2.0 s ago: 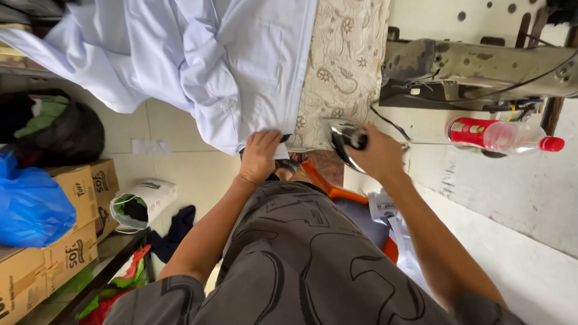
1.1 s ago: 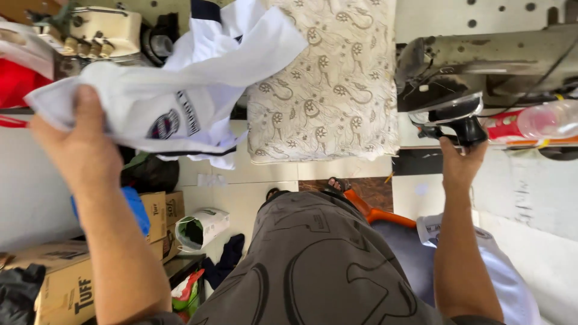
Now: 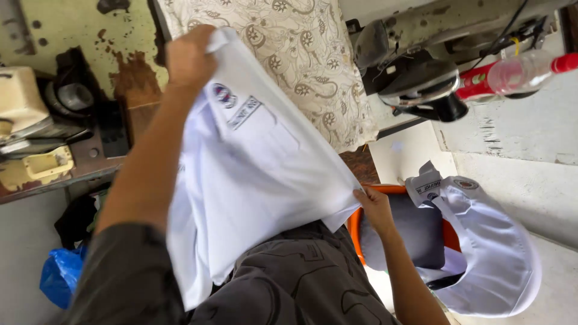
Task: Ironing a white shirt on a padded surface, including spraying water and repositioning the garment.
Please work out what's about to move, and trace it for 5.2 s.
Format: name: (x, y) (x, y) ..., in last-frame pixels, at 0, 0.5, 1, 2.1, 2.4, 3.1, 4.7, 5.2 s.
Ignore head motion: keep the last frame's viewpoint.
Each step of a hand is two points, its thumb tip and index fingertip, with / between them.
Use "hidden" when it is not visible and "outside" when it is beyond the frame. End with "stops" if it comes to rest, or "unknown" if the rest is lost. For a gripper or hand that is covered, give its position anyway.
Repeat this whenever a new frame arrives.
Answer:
white uniform shirt: (248, 167) (269, 117) (265, 116) (258, 110) (258, 113) (258, 113) (259, 132) (215, 151)
chrome iron with black handle: (424, 90) (427, 87) (355, 133) (278, 65) (281, 70) (284, 76) (424, 98) (427, 89)
left hand: (198, 53)/(215, 34) (255, 42)/(252, 42) (256, 43)/(251, 42) (256, 40)/(252, 40) (256, 39)/(250, 40) (254, 39)/(248, 42) (198, 59)/(190, 58) (100, 77)/(89, 69)
right hand: (355, 193)/(358, 203) (421, 118)/(449, 97) (358, 138)/(369, 116) (269, 67)/(281, 52) (270, 70)/(284, 55) (274, 75)/(288, 60) (422, 120)/(446, 104) (321, 191)/(328, 189)

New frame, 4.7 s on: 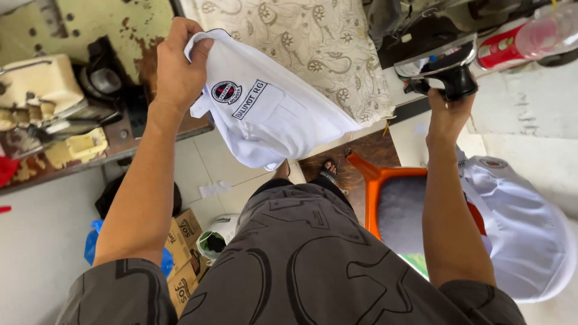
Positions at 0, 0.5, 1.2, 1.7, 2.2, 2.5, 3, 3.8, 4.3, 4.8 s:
white uniform shirt: (266, 108) (224, 126) (285, 53) (287, 42) (274, 31) (276, 27) (290, 28) (274, 20) (260, 9) (250, 11)
left hand: (206, 39)/(199, 38) (116, 54)/(106, 47) unknown
right hand: (436, 93)/(463, 75) (331, 168)/(338, 166) (385, 92)/(389, 89) (324, 118)/(334, 100) (287, 128)/(289, 120) (332, 99)/(359, 99) (338, 98)/(360, 95) outside outside outside

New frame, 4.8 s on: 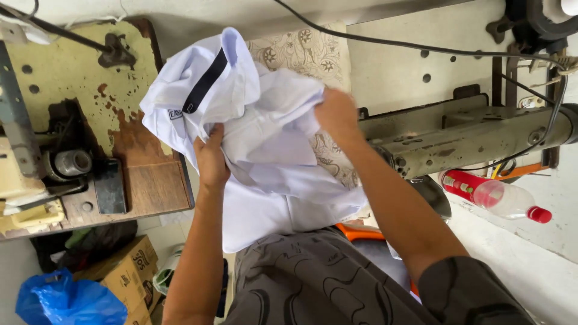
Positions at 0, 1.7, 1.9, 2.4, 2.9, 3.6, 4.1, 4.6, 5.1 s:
white uniform shirt: (257, 140) (272, 152) (264, 149) (274, 158) (276, 167) (279, 166) (274, 176) (263, 137) (263, 137)
clear plastic bottle with red label and cap: (494, 196) (494, 196) (494, 196) (494, 196) (495, 194) (384, 296) (330, 291) (263, 315) (274, 309)
right hand: (323, 104)/(325, 93) (320, 206)/(340, 193) (338, 212)/(346, 213) (359, 215)/(361, 218) (463, 191)/(502, 193) (368, 296)/(389, 273) (311, 289)/(329, 274) (242, 318)/(260, 295) (251, 305)/(271, 289)

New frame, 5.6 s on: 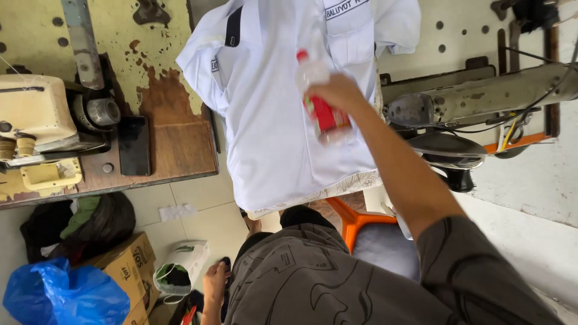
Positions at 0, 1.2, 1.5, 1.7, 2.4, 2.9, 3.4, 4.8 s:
chrome iron with black handle: (449, 156) (449, 156) (449, 156) (449, 156) (436, 188) (331, 167) (321, 188) (325, 175)
clear plastic bottle with red label and cap: (321, 97) (398, 249) (514, 181) (506, 147) (511, 144) stops
left hand: (221, 264)/(225, 265) (216, 270)/(216, 276) (263, 255)/(259, 255) (282, 245)/(277, 241) (353, 212)/(346, 194) (243, 203)/(249, 206) (231, 203)/(238, 212) (220, 198)/(214, 198)
right hand: (306, 99)/(316, 99) (393, 261)/(412, 231) (502, 183)/(531, 184) (493, 148)/(529, 151) (438, 199)/(460, 181) (323, 183)/(324, 158) (322, 204)/(312, 186) (321, 184)/(328, 164)

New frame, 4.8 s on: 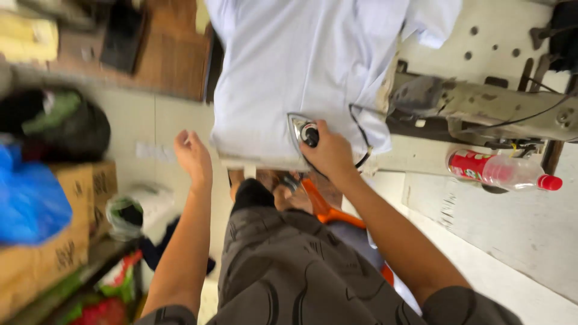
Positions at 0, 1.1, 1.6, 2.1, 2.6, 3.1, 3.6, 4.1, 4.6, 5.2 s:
white uniform shirt: (303, 63) (303, 63) (302, 25) (312, 28) (312, 30) (298, 75) stops
chrome iron with black handle: (308, 138) (310, 118) (310, 143) (310, 142) (304, 150) (327, 135) (312, 145) (321, 77) (298, 127) (267, 137)
left hand: (195, 127)/(189, 126) outside (363, 117)/(380, 101) (365, 131)/(385, 131) (381, 122)/(381, 127) (387, 93)/(393, 95) (349, 39)/(359, 25) (310, 13)/outside (230, 117)/(224, 117) (213, 131)/(220, 130)
right hand: (300, 141)/(314, 123) (303, 111)/(323, 108) (303, 135)/(325, 128) (304, 135)/(324, 130) (296, 139)/(317, 134) (327, 124)/(347, 126) (307, 143)/(321, 130) (318, 65)/(333, 63) (286, 129)/(303, 113) (260, 151)/(261, 129)

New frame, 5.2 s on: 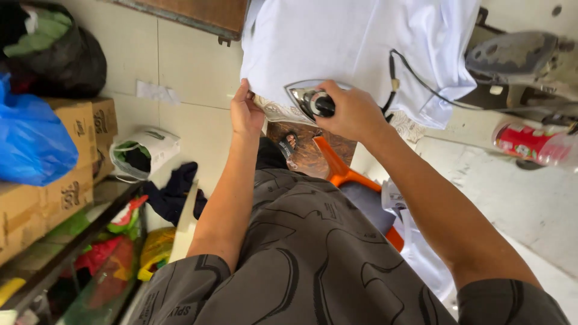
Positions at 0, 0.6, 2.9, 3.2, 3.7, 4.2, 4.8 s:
chrome iron with black handle: (316, 101) (351, 83) (388, 8) (354, 74) (310, 87) (350, 66) outside
left hand: (243, 84)/(250, 84) (244, 78)/(253, 75) outside (276, 61)/(265, 39) (240, 66)/(253, 57) (261, 57)/(255, 54) (258, 55)/(261, 55)
right hand: (314, 119)/(318, 92) (341, 84)/(361, 69) outside (341, 86)/(360, 69) (297, 104)/(308, 79) (337, 68)/(363, 52) outside

